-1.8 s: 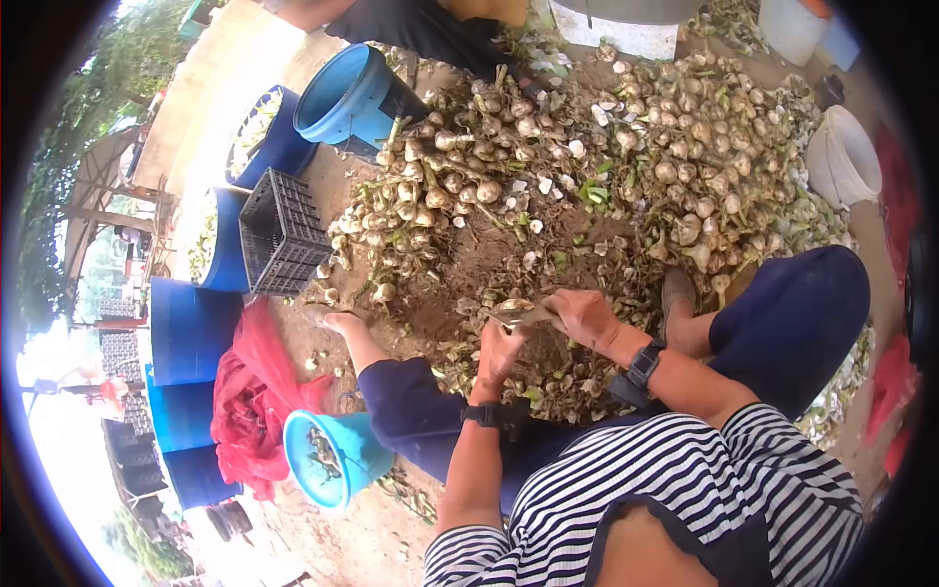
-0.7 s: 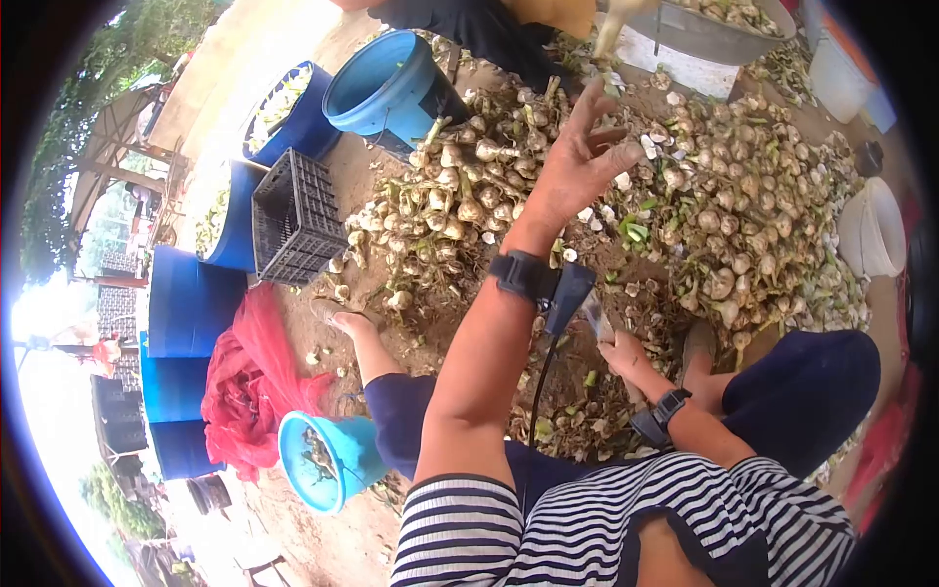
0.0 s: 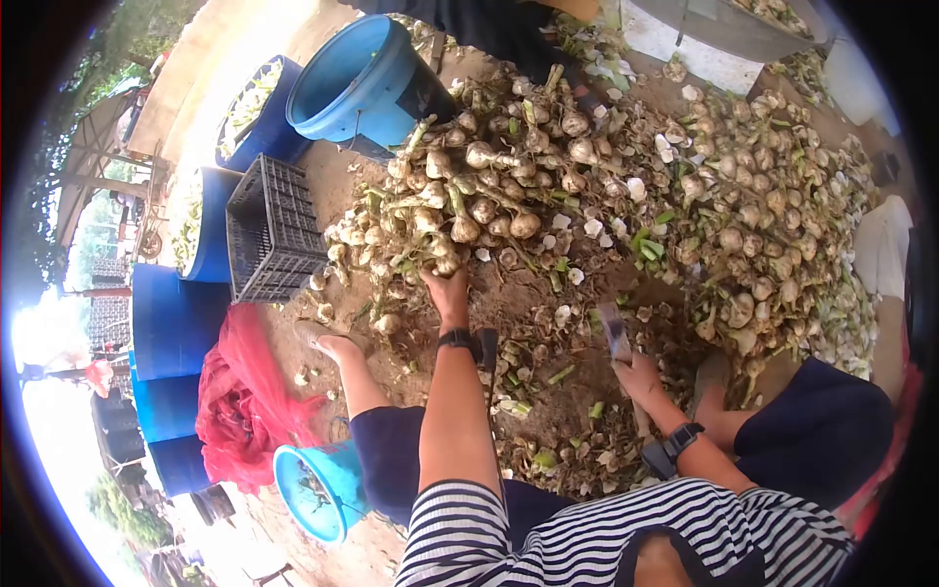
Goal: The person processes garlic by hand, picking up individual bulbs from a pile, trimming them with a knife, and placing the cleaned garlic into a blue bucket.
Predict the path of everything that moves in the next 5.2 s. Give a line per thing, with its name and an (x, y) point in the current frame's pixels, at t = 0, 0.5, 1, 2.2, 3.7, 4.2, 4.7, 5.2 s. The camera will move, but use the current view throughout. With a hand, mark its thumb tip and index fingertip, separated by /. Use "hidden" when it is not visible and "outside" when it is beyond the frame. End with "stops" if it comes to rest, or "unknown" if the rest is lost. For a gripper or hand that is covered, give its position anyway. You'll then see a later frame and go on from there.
knife: (616, 338) (562, 408) (625, 352) hidden (642, 361) (616, 388) (620, 345) (625, 335)
garlic bulb with stalk: (445, 261) (551, 390) (571, 447) (647, 354) hidden hidden hidden hidden
garlic bulb with stalk: (465, 229) (465, 229) (465, 229) (465, 229) (611, 473) (550, 414) hidden hidden
garlic bulb with stalk: (524, 225) (524, 225) (524, 225) (524, 225) (524, 225) (524, 225) (524, 225) (535, 275)
left hand: (466, 265)/(437, 264) (564, 405)/(552, 385) (587, 466)/(570, 426) (663, 390)/(648, 333) (614, 490)/(605, 427) (553, 414)/(546, 393) (630, 161)/(596, 101) (532, 234)/(533, 226)
right hand: (614, 363)/(619, 360) (589, 413)/(594, 407) (634, 381)/(640, 371) (621, 382)/(623, 371) (642, 377)/(645, 369) (630, 412)/(636, 401) (625, 375)/(632, 389) (622, 359)/(623, 362)

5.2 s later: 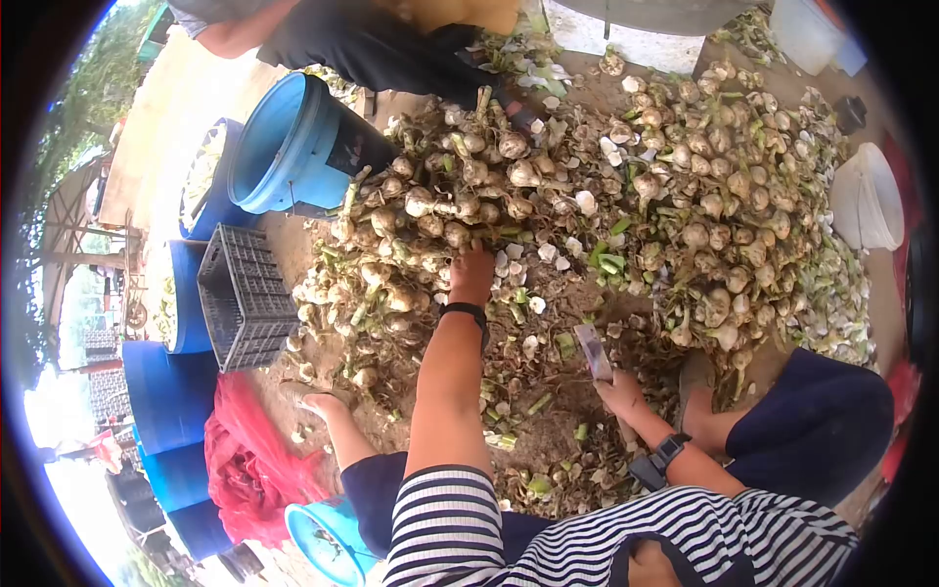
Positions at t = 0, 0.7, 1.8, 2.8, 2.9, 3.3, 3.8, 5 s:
knife: (596, 357) (559, 431) (582, 410) (593, 347) (585, 351) (545, 436) (575, 407) (604, 353)
garlic bulb with stalk: (492, 322) (518, 420) (521, 456) hidden hidden hidden hidden hidden
garlic bulb with stalk: hidden (482, 346) (482, 346) (514, 322) (525, 340) (537, 408) (511, 439) hidden
left hand: (484, 272)/(484, 263) (539, 433)/(523, 404) (502, 463)/(502, 438) (524, 336)/(521, 320) (538, 360)/(534, 337) (565, 444)/(559, 430) (536, 479)/(519, 455) (546, 344)/(546, 313)
right hand: (595, 382)/(598, 384) (574, 436)/(580, 428) (604, 428)/(609, 423) (597, 376)/(600, 372) (592, 381)/(598, 374) (582, 435)/(584, 428) (598, 432)/(602, 419) (610, 380)/(606, 380)

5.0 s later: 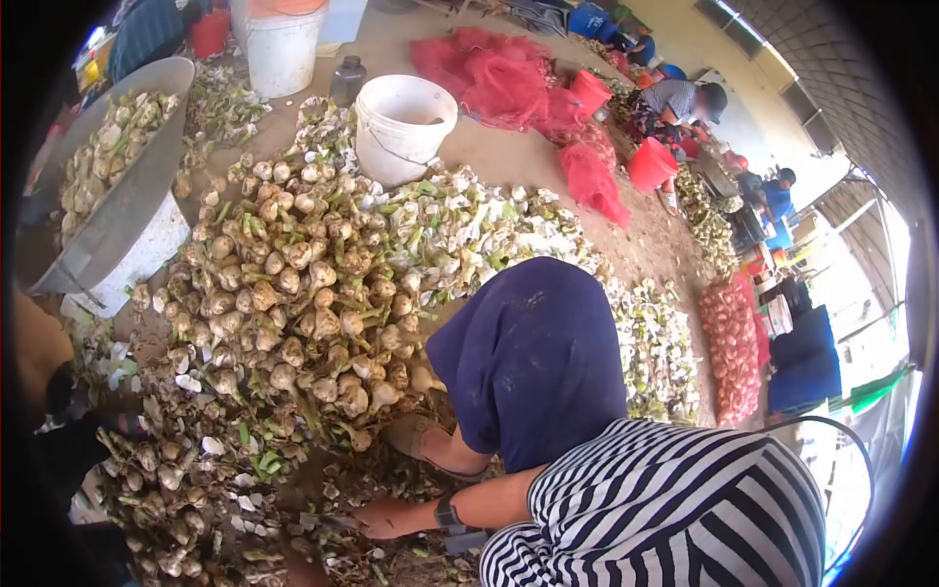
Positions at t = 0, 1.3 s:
knife: (340, 521) (386, 543)
left hand: (319, 552)/(291, 537) outside
right hand: (366, 528)/(368, 527) (398, 544)/(396, 538)

